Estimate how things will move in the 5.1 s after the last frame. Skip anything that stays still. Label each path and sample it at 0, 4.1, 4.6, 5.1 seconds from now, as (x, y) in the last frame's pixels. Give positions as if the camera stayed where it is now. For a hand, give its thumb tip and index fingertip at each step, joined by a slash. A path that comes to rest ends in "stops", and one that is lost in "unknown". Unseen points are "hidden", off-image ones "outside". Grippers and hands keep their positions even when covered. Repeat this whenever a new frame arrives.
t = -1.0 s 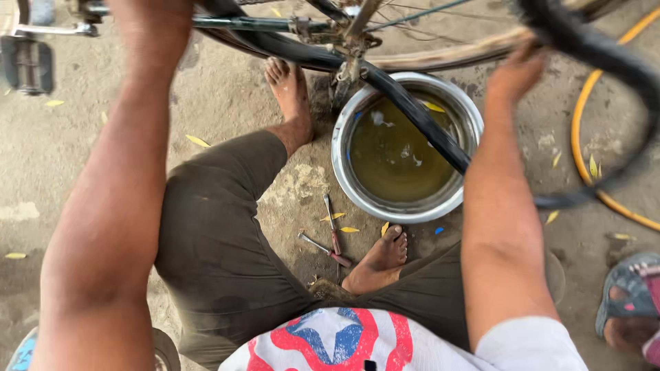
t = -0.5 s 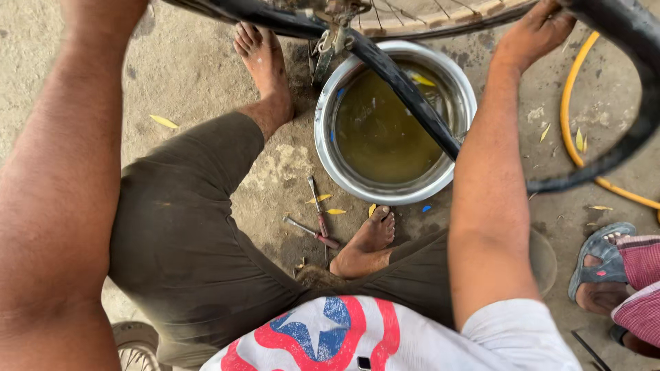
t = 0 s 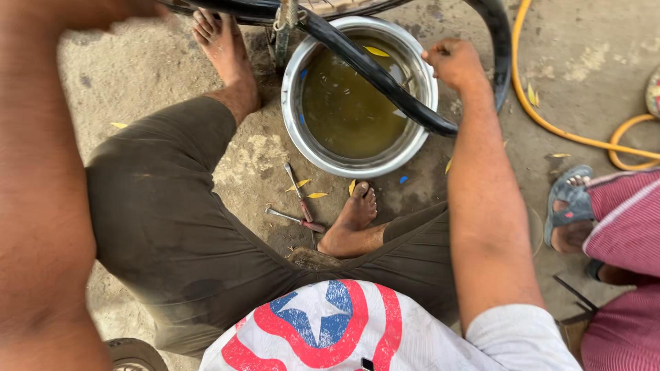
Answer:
black bicycle inner tube: (423, 115) (459, 179) stops
right hand: (425, 54)/(432, 51) (359, 148)/(373, 143) stops

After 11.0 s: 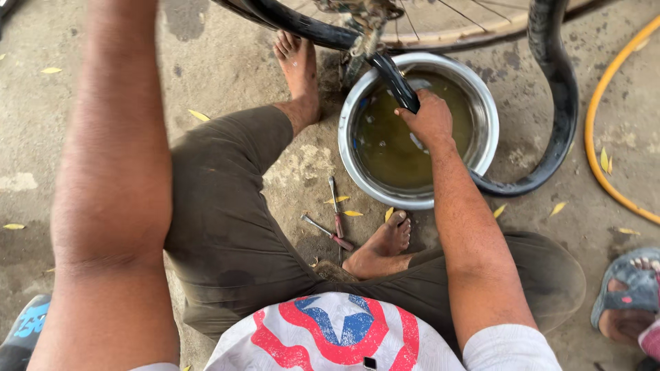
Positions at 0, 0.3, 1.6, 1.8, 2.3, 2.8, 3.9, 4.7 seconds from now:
black bicycle inner tube: (505, 190) (511, 189) (511, 209) stops
right hand: (397, 112)/(415, 100) (423, 154)/(440, 140) (420, 169)/(435, 166) stops

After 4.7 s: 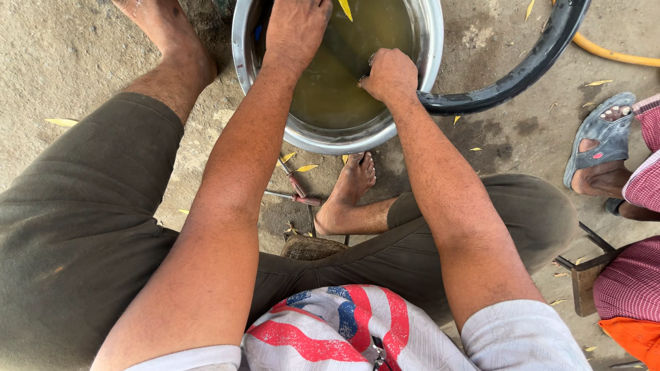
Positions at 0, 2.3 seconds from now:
black bicycle inner tube: (474, 101) (402, 64)
left hand: (307, 15)/(317, 1) (258, 54)/outside
right hand: (361, 86)/(377, 73) (397, 87)/(410, 55)

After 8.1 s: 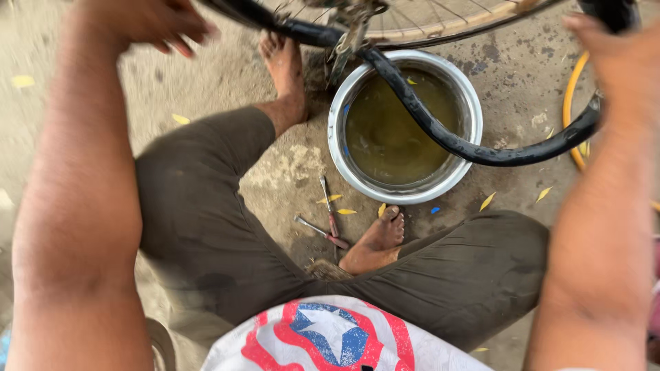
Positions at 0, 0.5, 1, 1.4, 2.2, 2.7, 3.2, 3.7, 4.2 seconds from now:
black bicycle inner tube: (474, 154) (480, 164) (492, 184) (544, 205) (532, 244) (518, 244) (526, 243) stops
left hand: (208, 23)/(201, 29) (385, 95)/(385, 83) (341, 103)/(348, 93) (382, 105)/(386, 93) (375, 129)/(391, 111) (364, 141)/(379, 119) stops

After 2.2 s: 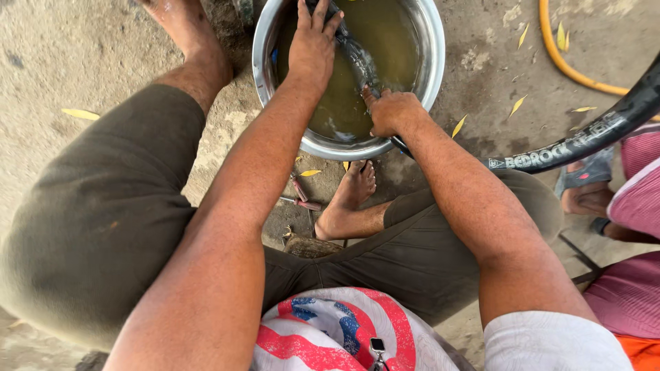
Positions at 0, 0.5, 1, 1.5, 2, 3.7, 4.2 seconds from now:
black bicycle inner tube: (505, 164) (491, 166) (499, 164) (499, 165) (502, 163) outside (463, 97)
left hand: (319, 64)/(332, 34) (309, 81)/(321, 48) stops
right hand: (373, 135)/(366, 87) (368, 136)/(364, 90) (371, 134)/(365, 88) (370, 133)/(365, 88) (371, 130)/(366, 86) (402, 22)/(409, 0) (334, 38)/(342, 2)

